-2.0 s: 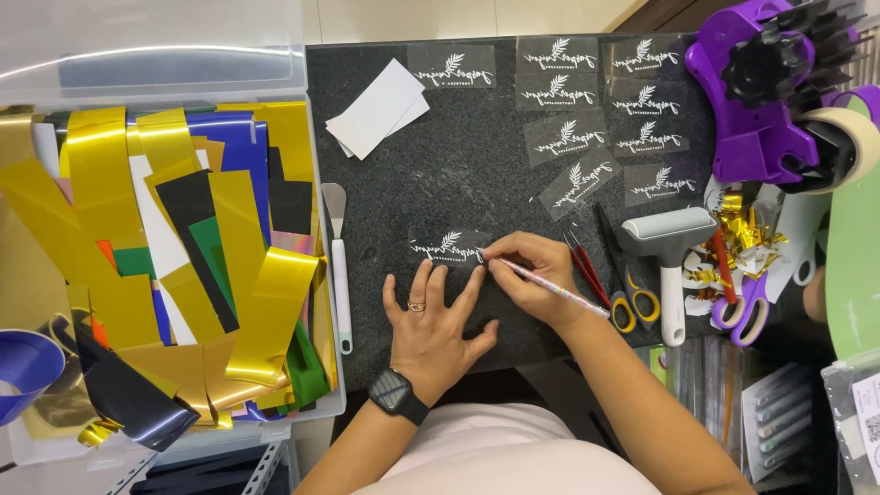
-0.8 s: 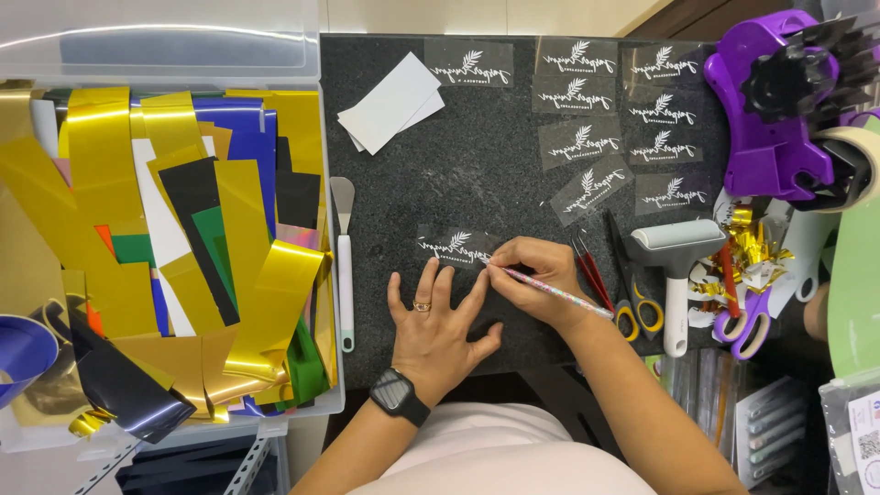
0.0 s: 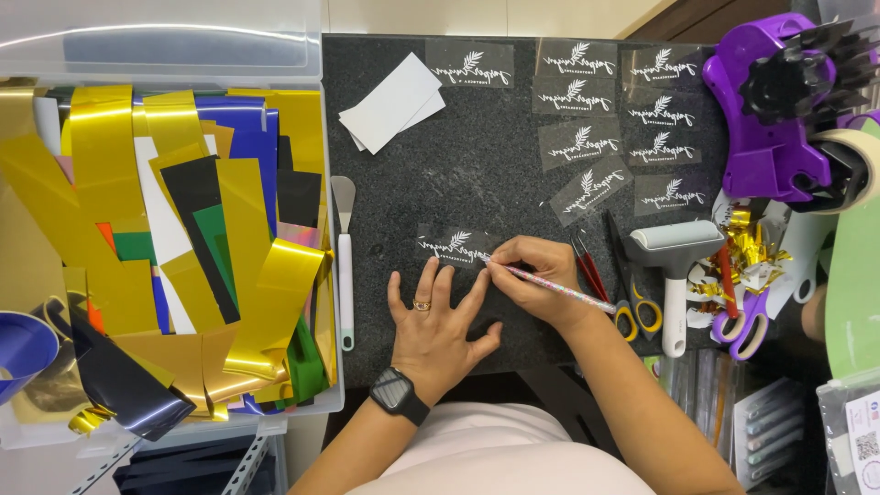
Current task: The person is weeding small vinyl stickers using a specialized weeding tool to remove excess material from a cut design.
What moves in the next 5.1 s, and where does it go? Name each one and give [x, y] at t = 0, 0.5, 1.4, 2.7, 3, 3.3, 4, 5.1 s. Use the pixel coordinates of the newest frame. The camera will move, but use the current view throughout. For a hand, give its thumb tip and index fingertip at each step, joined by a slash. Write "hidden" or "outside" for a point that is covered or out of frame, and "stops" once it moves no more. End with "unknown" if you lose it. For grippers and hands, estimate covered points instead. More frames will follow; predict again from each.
pink patterned weeding pen: [553, 286] [554, 276] [555, 277] [515, 262] stops
right hand: [487, 262]/[492, 267] [488, 259]/[491, 263] [488, 262]/[493, 264] [453, 259]/[455, 259] stops

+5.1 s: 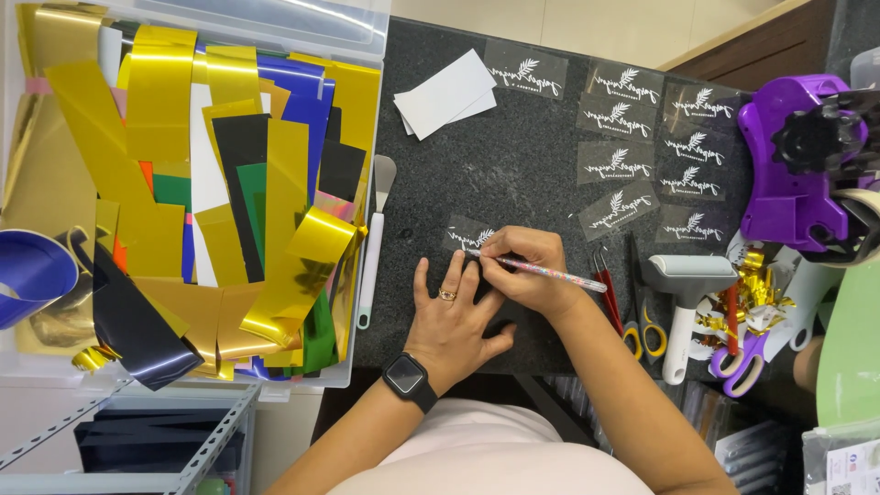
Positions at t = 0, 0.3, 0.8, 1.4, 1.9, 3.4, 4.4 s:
pink patterned weeding pen: [539, 271] [539, 270] [539, 272] [543, 262] [571, 256] [545, 325] [543, 325]
clear sticker with white lettering: [476, 238] [476, 237] [476, 237] [474, 238] [488, 243] stops
left hand: [511, 328]/[503, 288] [512, 329]/[503, 288] [512, 329]/[503, 288] [512, 329]/[506, 284] [512, 328]/[514, 272] [487, 332]/[487, 279] [489, 331]/[486, 279]
right hand: [480, 254]/[485, 258] [479, 254]/[485, 259] [479, 253]/[485, 256] [481, 250]/[485, 249] [570, 278]/[585, 283] [494, 282]/[497, 286] [492, 280]/[495, 286]

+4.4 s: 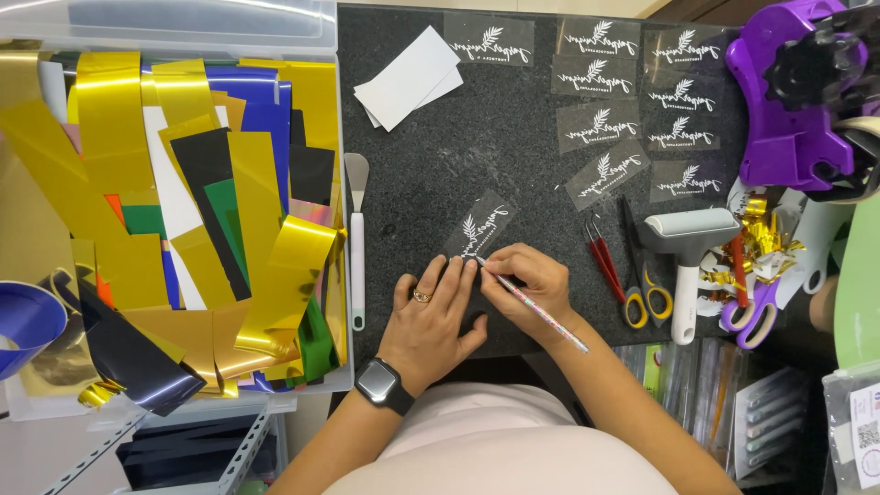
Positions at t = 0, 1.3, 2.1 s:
pink patterned weeding pen: [535, 307] [556, 245] [556, 245]
red tweezers: [604, 260] [604, 260] [507, 271]
right hand: [481, 266]/[484, 273] [596, 258]/[616, 241] [521, 278]/[518, 271]

